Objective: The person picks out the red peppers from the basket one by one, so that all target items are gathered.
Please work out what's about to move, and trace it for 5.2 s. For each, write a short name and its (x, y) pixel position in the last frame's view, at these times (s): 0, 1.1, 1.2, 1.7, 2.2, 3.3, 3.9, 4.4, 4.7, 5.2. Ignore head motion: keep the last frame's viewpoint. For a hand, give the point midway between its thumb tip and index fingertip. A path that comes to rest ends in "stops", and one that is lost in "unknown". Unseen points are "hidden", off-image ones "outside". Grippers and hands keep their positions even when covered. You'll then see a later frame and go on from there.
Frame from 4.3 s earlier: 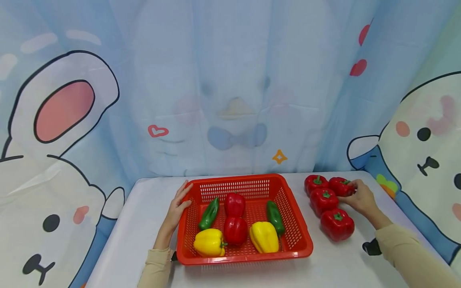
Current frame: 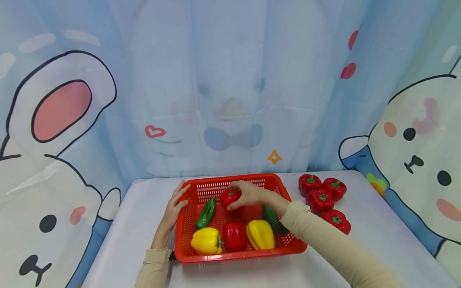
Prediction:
red bell pepper: (231, 198) (278, 178) (285, 177) (327, 175) (355, 189) (348, 205) stops
right hand: (240, 196) (285, 178) (293, 176) (335, 173) (363, 186) (353, 204) (354, 203) (358, 199) (349, 190) (317, 184)

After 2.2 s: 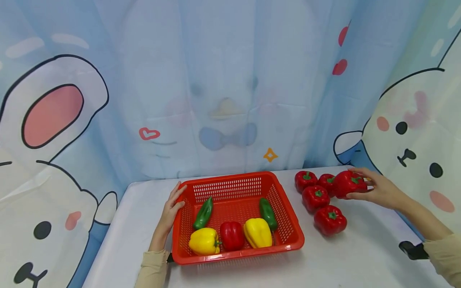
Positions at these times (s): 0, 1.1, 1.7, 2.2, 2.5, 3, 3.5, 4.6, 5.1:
red bell pepper: (349, 185) (343, 201) stops
right hand: (358, 181) (348, 200) (350, 198) (353, 194) (344, 186) (312, 181) (269, 194) (239, 228) (245, 230)

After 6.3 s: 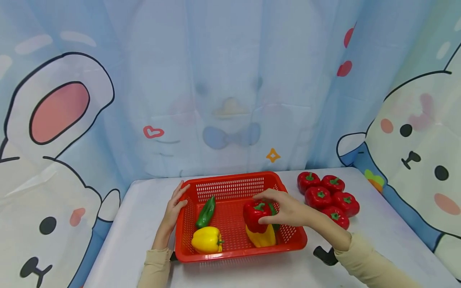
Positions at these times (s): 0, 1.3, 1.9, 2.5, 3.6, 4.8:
red bell pepper: (257, 216) (353, 212) (368, 217) (367, 224) (361, 227) (360, 225)
left hand: (202, 191) (203, 191) (203, 191) (202, 191) (203, 192) (201, 174)
right hand: (268, 207) (364, 204) (379, 214) (376, 223) (369, 221) (337, 179)

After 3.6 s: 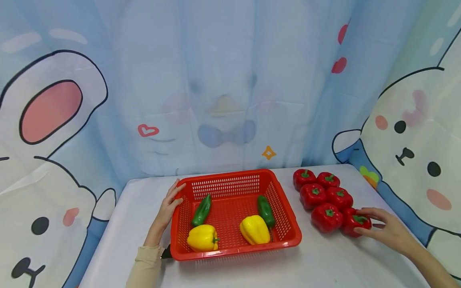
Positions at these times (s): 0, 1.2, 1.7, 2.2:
left hand: (198, 190) (196, 173) (201, 171) (204, 169)
right hand: (363, 218) (332, 176) (315, 170) (303, 165)

